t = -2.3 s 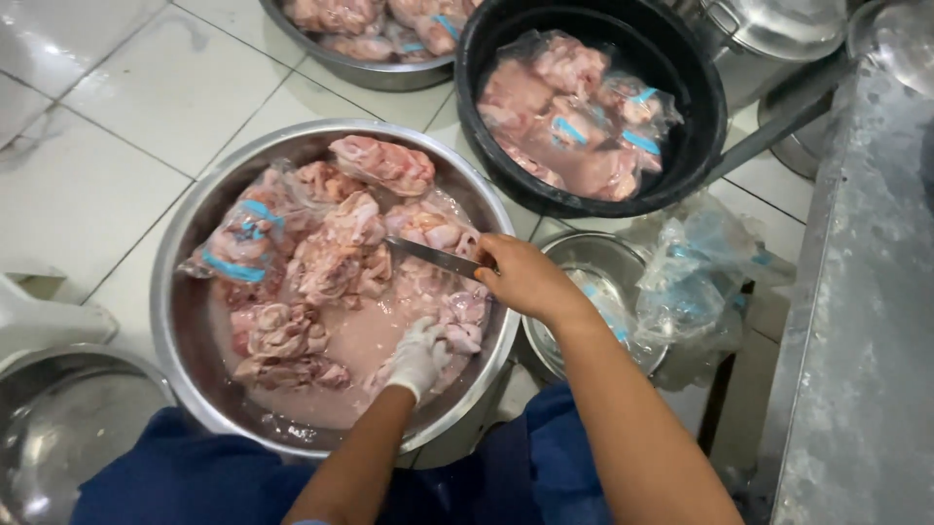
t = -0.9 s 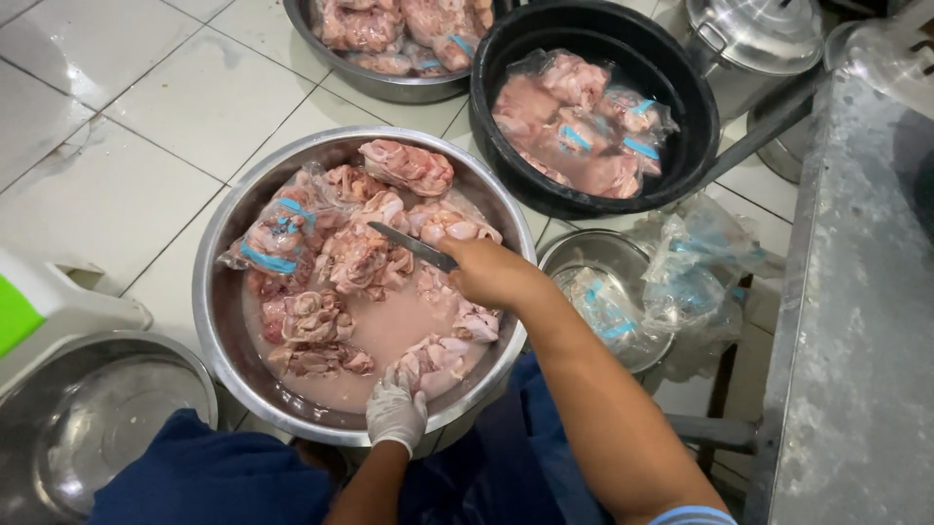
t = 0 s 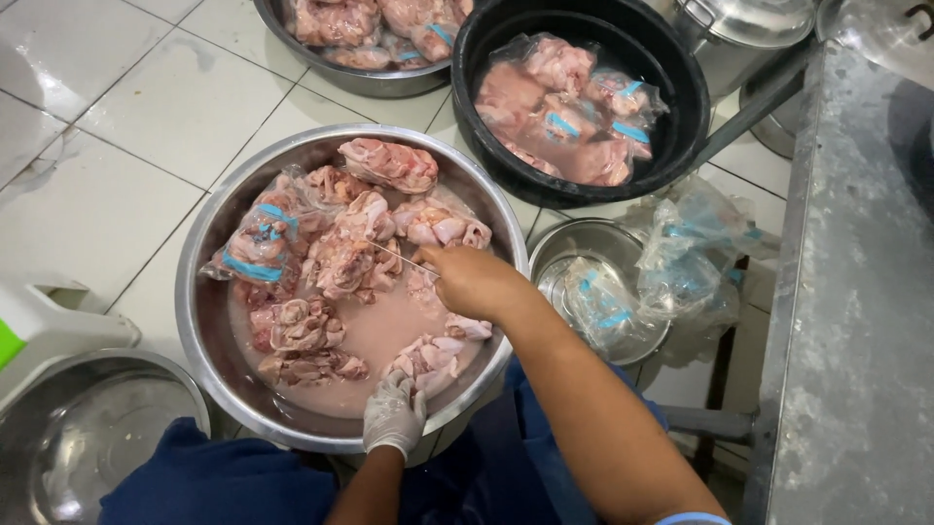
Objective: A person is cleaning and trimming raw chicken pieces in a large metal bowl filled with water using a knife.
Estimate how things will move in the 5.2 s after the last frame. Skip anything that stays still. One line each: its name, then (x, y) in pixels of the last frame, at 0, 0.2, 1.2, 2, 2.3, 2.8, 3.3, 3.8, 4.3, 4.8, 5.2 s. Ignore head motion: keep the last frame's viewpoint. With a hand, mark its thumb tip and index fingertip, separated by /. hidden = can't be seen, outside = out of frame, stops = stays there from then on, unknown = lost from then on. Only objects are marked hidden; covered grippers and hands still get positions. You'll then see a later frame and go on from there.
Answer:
kitchen knife: (407, 261) (408, 265) (404, 270) (399, 274) (401, 277) (400, 280) (398, 261) (402, 252) stops
right hand: (451, 280)/(418, 260) (454, 284)/(417, 268) (455, 289)/(418, 269) (439, 294)/(415, 271) (436, 296)/(419, 281) (440, 296)/(419, 283) (455, 289)/(428, 280) (451, 285)/(429, 276) (460, 286)/(427, 267) (437, 281)/(429, 269) (433, 272)/(430, 269)

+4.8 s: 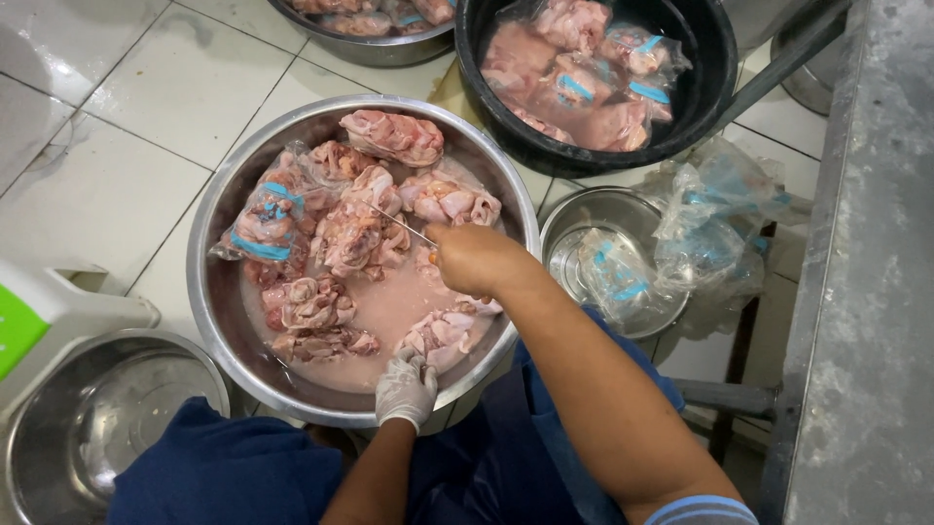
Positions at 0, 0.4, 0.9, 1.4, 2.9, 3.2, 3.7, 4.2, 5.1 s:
kitchen knife: (410, 229) (408, 225) (428, 219) (413, 229) (404, 237) (402, 243) (401, 248) stops
right hand: (440, 255)/(432, 243) (436, 246)/(433, 243) (446, 247)/(444, 233) (442, 252)/(435, 246) (433, 272)/(442, 257) (430, 275)/(441, 260) (430, 278)/(436, 268) (429, 277)/(433, 264) (429, 278)/(432, 261)

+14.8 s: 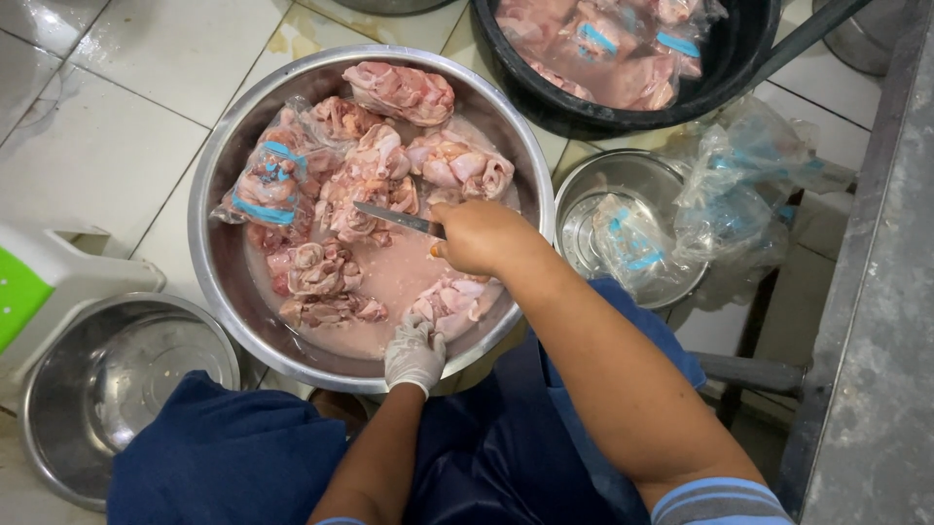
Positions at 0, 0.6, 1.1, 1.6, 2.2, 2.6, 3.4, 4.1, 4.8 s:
kitchen knife: (406, 220) (406, 222) (405, 221) (405, 220) (403, 222) (404, 221) (438, 196) (469, 192) (468, 202)
clump of pale raw chicken pieces: (447, 305) (447, 304) (447, 304) (447, 304) (445, 304) (445, 305) (448, 305) (460, 310) (462, 319)
left hand: (441, 337)/(432, 334) (441, 336)/(433, 333) (442, 335)/(433, 332) (441, 335)/(432, 333) (441, 335)/(433, 332) (441, 336)/(433, 334) (423, 306)/(406, 296) (454, 297)/(431, 293) (465, 273)/(455, 297)
right hand: (438, 251)/(437, 231) (437, 251)/(436, 232) (436, 251)/(435, 229) (436, 253)/(436, 230) (435, 253)/(435, 230) (435, 254)/(435, 230) (463, 235)/(470, 221) (491, 221)/(499, 215) (486, 222)/(488, 207)

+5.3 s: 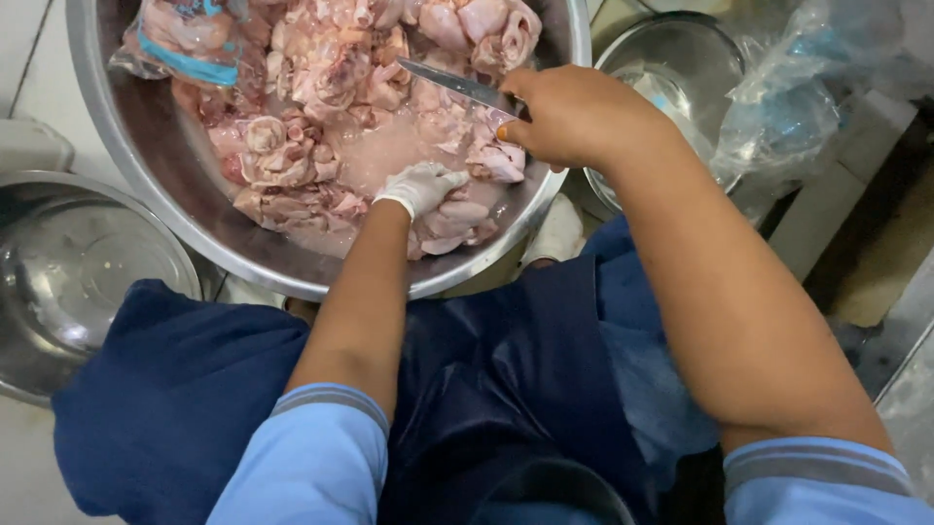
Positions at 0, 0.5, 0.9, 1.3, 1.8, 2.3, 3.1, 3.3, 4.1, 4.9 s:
kitchen knife: (470, 89) (478, 81) (477, 86) (472, 90) (455, 88) (488, 77) (468, 84) (462, 89) (455, 86) (490, 55)
clump of pale raw chicken pieces: (451, 222) (425, 207) (406, 196) (408, 195) (454, 206) (449, 198) (453, 212) (399, 222) (386, 212) (440, 174)
left hand: (467, 177)/(454, 178) (427, 217)/(423, 202) (414, 213)/(386, 167) (414, 230)/(395, 190) (443, 214)/(424, 181) (467, 198)/(443, 177) (466, 200)/(457, 181) (497, 195)/(492, 184) (475, 194)/(472, 168) (416, 170)/(426, 155)
right hand: (509, 130)/(511, 98) (522, 128)/(532, 110) (525, 141)/(525, 125) (528, 141)/(525, 127) (504, 139)/(517, 115) (525, 122)/(530, 100) (507, 124)/(515, 109) (507, 129)/(515, 108) (504, 134)/(505, 94) (535, 112)/(545, 97)

